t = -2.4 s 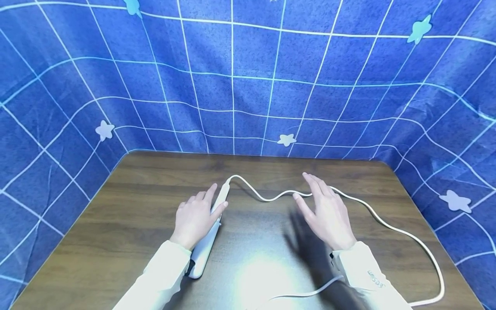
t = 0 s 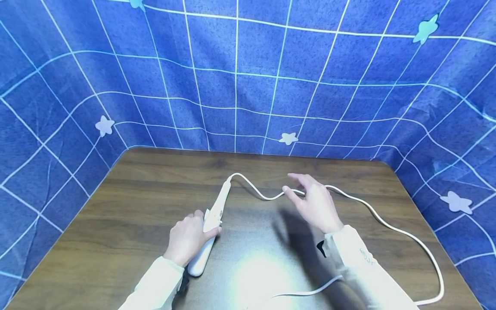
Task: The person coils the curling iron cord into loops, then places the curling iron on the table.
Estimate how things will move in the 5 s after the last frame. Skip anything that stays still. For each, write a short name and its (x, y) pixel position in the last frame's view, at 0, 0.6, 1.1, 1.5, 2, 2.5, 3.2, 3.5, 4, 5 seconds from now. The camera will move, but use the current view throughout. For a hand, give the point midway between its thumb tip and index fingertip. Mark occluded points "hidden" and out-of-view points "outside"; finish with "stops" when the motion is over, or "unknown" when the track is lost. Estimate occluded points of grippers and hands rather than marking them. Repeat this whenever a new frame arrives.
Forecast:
right hand: (281, 181) (277, 179) (270, 178) (265, 176) (261, 178) (254, 178) (247, 179) (247, 181) (244, 185) (247, 188)

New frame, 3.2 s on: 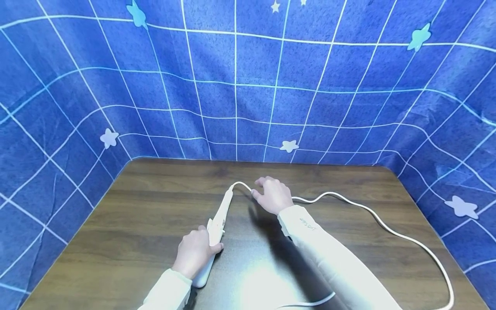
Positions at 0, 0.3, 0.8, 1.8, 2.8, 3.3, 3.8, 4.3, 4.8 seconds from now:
white curling iron: (215, 234) (214, 235) (215, 234) (216, 232) (222, 223) (227, 220) (234, 216) (240, 217) (243, 217)
left hand: (207, 242) (207, 243) (207, 244) (209, 241) (216, 231) (220, 228) (227, 224) (233, 224) (236, 225)
right hand: (248, 187) (249, 188) (245, 193) (249, 196) (256, 191) (262, 190) (272, 188) (277, 191) (281, 193)

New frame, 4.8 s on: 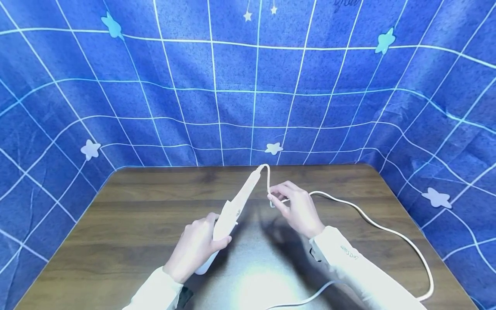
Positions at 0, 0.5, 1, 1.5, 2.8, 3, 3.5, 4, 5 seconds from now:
white curling iron: (228, 220) (231, 220) (232, 219) (235, 222) (242, 234) (242, 234) (239, 236) (236, 232) (235, 214)
white power cord: (358, 208) (358, 208) (357, 209) (356, 209) (356, 213) (379, 229) (383, 230) (337, 188) (354, 197)
left hand: (220, 229) (222, 229) (223, 228) (226, 230) (224, 243) (224, 243) (215, 248) (213, 245) (214, 226)
right hand: (264, 195) (266, 198) (264, 203) (268, 207) (267, 212) (268, 210) (271, 207) stops

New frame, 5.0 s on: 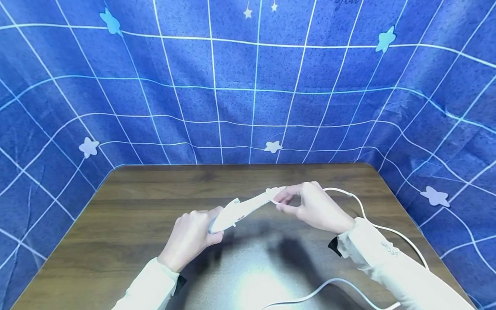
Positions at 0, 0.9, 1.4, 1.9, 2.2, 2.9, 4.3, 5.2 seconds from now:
white curling iron: (235, 213) (237, 212) (238, 213) (243, 219) (243, 224) (242, 225) (239, 207) (240, 205)
white power cord: (353, 195) (356, 202) (356, 203) (359, 204) (358, 203) (283, 203) (282, 199) (281, 204)
left hand: (214, 224) (221, 222) (221, 222) (224, 226) (223, 229) (219, 230) (217, 218) (222, 217)
right hand: (271, 206) (280, 217) (281, 219) (280, 218) (284, 216) (279, 205) (276, 206) (281, 217)

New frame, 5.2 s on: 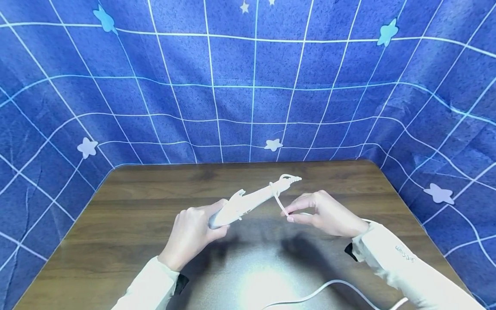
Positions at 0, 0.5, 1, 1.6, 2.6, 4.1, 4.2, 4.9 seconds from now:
white curling iron: (239, 205) (244, 213) (244, 219) (243, 224) (249, 228) (241, 199) (241, 198) (247, 203)
white power cord: (281, 204) (283, 208) (284, 217) (280, 214) (285, 216) (271, 189) (271, 189) (278, 196)
right hand: (281, 217) (278, 219) (276, 209) (275, 206) (284, 204) (270, 200) (272, 203) (276, 213)

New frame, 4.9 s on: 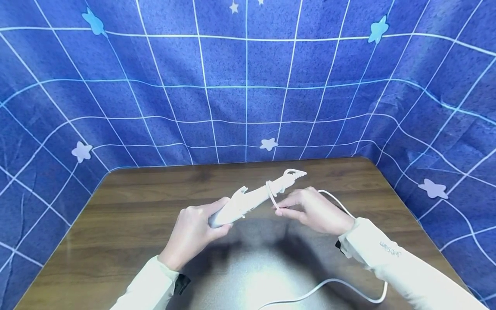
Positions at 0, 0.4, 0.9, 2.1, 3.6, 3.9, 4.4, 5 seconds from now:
white curling iron: (242, 203) (244, 210) (242, 215) (244, 226) (239, 199) (238, 195) stops
white power cord: (272, 196) (274, 204) (273, 214) (275, 217) (267, 190) (267, 188) (265, 189) (271, 191)
left hand: (224, 215) (224, 219) (223, 221) (221, 226) (216, 210) (215, 206) (213, 202) (217, 204)
right hand: (271, 213) (272, 220) (275, 228) (279, 201) (266, 193) (267, 200) (263, 206) (275, 215)

